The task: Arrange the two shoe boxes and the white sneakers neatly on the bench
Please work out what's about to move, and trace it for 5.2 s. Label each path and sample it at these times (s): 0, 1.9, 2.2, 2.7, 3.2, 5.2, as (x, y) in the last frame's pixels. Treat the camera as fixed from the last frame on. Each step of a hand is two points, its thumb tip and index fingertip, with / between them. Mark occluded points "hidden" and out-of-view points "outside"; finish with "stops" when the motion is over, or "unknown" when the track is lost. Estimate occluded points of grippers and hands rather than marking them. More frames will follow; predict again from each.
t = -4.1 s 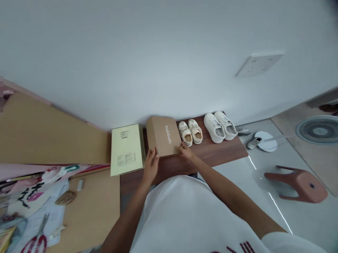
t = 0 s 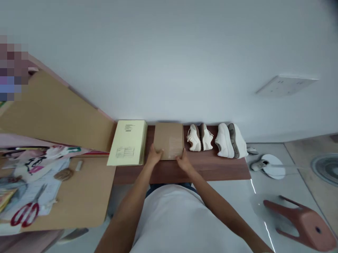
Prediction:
left hand: (163, 149)/(156, 144) (120, 150)/(122, 149) (120, 149)/(123, 148) (112, 146)/(120, 150) (119, 152)/(125, 149) (120, 153)/(121, 151)
right hand: (174, 155)/(180, 147) (135, 149)/(146, 146) (136, 148)/(140, 148) (142, 149)/(149, 143) (122, 152)/(138, 142) (132, 156)/(143, 145)

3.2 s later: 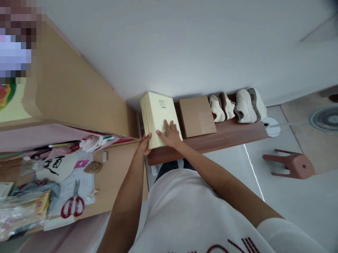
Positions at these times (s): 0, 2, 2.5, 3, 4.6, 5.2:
left hand: (152, 133)/(153, 131) (151, 134)/(149, 134) (152, 133)/(148, 132) (151, 131)/(141, 129) (184, 117)/(184, 122) (192, 116)/(190, 120)
right hand: (156, 132)/(165, 121) (166, 135)/(170, 124) (167, 133)/(168, 128) (168, 133)/(171, 124) (210, 118)/(209, 113) (204, 120)/(199, 116)

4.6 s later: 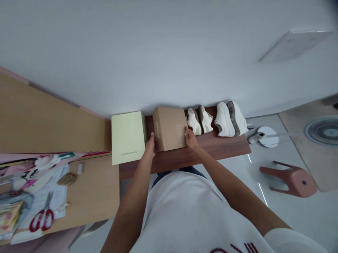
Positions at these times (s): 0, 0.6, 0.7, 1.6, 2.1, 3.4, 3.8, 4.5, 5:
brown balabala shoe box: (170, 128) (164, 127) (162, 127) (172, 127) (167, 127) (163, 128) stops
left hand: (155, 133)/(159, 136) (157, 133)/(160, 135) (158, 133)/(159, 135) (161, 135)/(166, 138) (158, 138)/(157, 137) (155, 137)/(152, 136) unknown
right hand: (184, 133)/(185, 127) (170, 137)/(172, 131) (168, 139)/(171, 131) (185, 135)/(185, 126) (179, 135)/(181, 127) (174, 134)/(175, 132) unknown

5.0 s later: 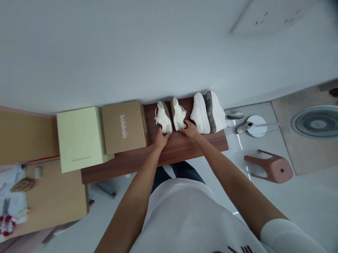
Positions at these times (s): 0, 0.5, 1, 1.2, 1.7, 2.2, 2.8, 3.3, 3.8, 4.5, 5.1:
large white sneaker: (200, 114) (200, 114) (200, 114) (200, 114) (200, 114) (200, 114) (199, 113) (198, 114) (195, 113) (194, 118) (194, 118)
left hand: (170, 133)/(164, 127) (168, 132)/(166, 127) (165, 133)/(166, 130) (163, 133)/(164, 131) (163, 133)/(163, 131) (181, 130)/(179, 124) (200, 134)/(196, 131) (205, 132)/(204, 131) (202, 132)/(202, 132) (184, 137)/(189, 133) (49, 184)/(60, 184)
right hand: (180, 129)/(182, 121) (179, 128)/(178, 124) (173, 132)/(172, 124) (172, 131)/(171, 125) (172, 132)/(172, 129) (199, 123)/(200, 120) (216, 132)/(218, 128) (215, 131)/(216, 131) (211, 130)/(211, 130) (208, 134)/(206, 125) (136, 168)/(134, 160)

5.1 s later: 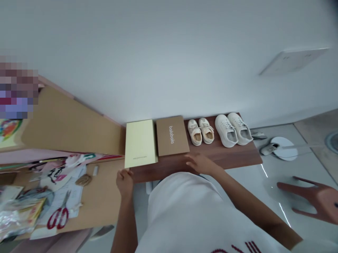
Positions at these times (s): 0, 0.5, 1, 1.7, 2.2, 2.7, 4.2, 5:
pale yellow shoe box: (140, 143) (140, 142) (136, 150) (138, 142) stops
large white sneaker: (226, 131) (226, 131) (226, 131) (226, 131) (226, 131) (226, 131) (232, 126) (228, 129)
large white sneaker: (240, 129) (240, 129) (240, 129) (240, 129) (240, 129) (240, 129) (248, 124) (243, 126)
left hand: (125, 170)/(130, 172) (125, 153)/(135, 153) (131, 172)/(128, 162) (159, 152)/(158, 148) (168, 149)/(164, 145) (187, 160)/(179, 148) (235, 135)/(234, 136) (232, 141)/(225, 139)
right hand: (188, 164)/(184, 158) (148, 155)/(152, 149) (143, 157)/(141, 159) (180, 148)/(183, 141) (186, 144)/(183, 144) (190, 143)/(188, 140) (256, 133)/(254, 136) (251, 136)/(250, 135)

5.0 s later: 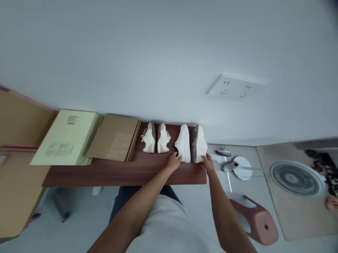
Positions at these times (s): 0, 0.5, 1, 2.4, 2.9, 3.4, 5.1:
pale yellow shoe box: (67, 137) (67, 137) (67, 137) (68, 139) (76, 139) (76, 139) (50, 141)
left hand: (182, 157)/(179, 154) (147, 174)/(150, 167) (55, 168)/(60, 159) (46, 149)/(41, 140) (53, 148)/(59, 145) (54, 148)/(66, 148) (30, 161)/(37, 151)
right hand: (202, 157)/(204, 154) (200, 156)/(209, 151) (104, 166)/(111, 150) (64, 151)/(94, 140) (73, 153)/(100, 146) (73, 149)/(89, 145) unknown

